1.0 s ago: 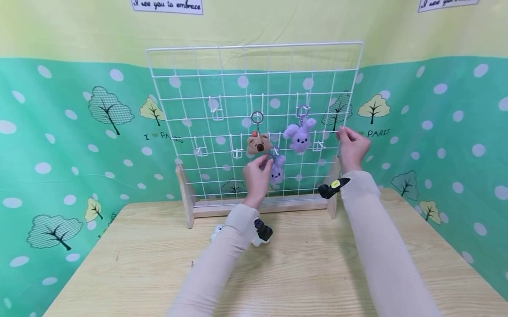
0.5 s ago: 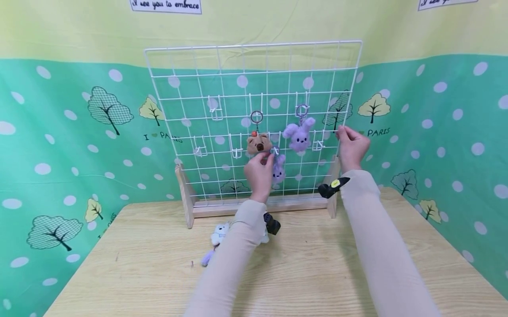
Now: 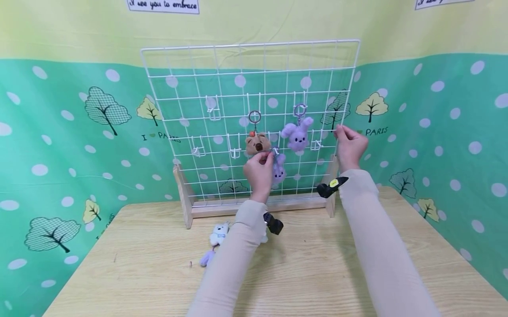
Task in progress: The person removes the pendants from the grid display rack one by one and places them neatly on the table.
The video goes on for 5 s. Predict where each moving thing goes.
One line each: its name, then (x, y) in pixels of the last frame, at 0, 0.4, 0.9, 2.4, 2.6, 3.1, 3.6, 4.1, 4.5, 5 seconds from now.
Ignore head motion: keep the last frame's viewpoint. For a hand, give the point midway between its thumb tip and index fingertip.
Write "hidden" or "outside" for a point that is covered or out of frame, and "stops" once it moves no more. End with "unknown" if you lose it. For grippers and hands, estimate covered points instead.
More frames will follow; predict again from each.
purple plush bunny keychain: (279, 171) (280, 174) (280, 179) (257, 244) (252, 255) (247, 282) (248, 269) (250, 265) stops
left hand: (269, 152) (273, 154) (274, 158) (249, 225) (243, 237) (238, 260) (241, 245) (245, 242) (242, 247) (249, 230)

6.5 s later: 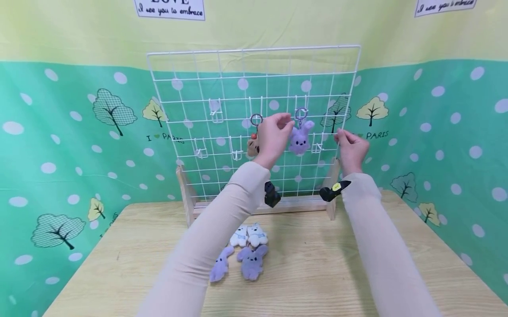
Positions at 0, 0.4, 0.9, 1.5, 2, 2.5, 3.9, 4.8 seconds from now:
purple plush bunny keychain: (300, 139) (300, 139) (301, 139) (303, 140) (304, 145) (294, 167) (271, 274) (281, 283)
left hand: (291, 117) (294, 112) (298, 111) (299, 107) (299, 110) (288, 135) (271, 255) (278, 259)

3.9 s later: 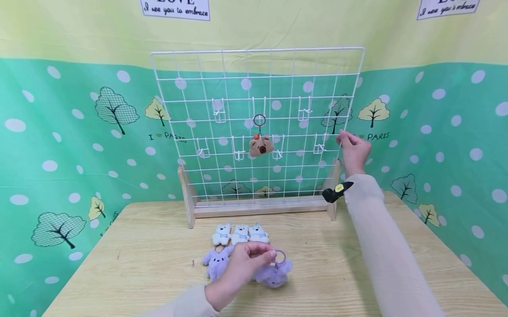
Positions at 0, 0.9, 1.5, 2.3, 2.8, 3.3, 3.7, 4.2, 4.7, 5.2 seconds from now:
purple plush bunny keychain: (274, 274) (284, 283) (284, 268) (284, 262) stops
left hand: (273, 255) (280, 258) (280, 239) (277, 239) (268, 212) (252, 158) (250, 128) (251, 120) stops

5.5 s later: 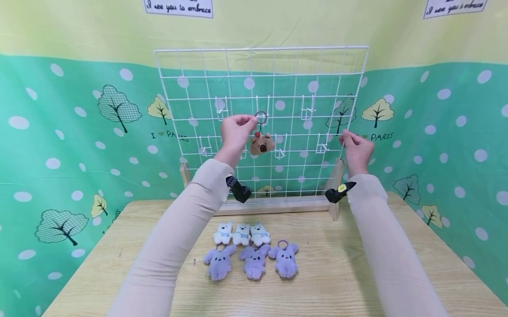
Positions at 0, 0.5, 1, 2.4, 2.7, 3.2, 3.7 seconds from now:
brown plush capybara keychain: (262, 144) (261, 147) (236, 173) (203, 234) (199, 244) (203, 238) (203, 236)
left hand: (254, 117) (252, 118) (227, 144) (189, 216) (187, 225) (192, 219) (198, 225)

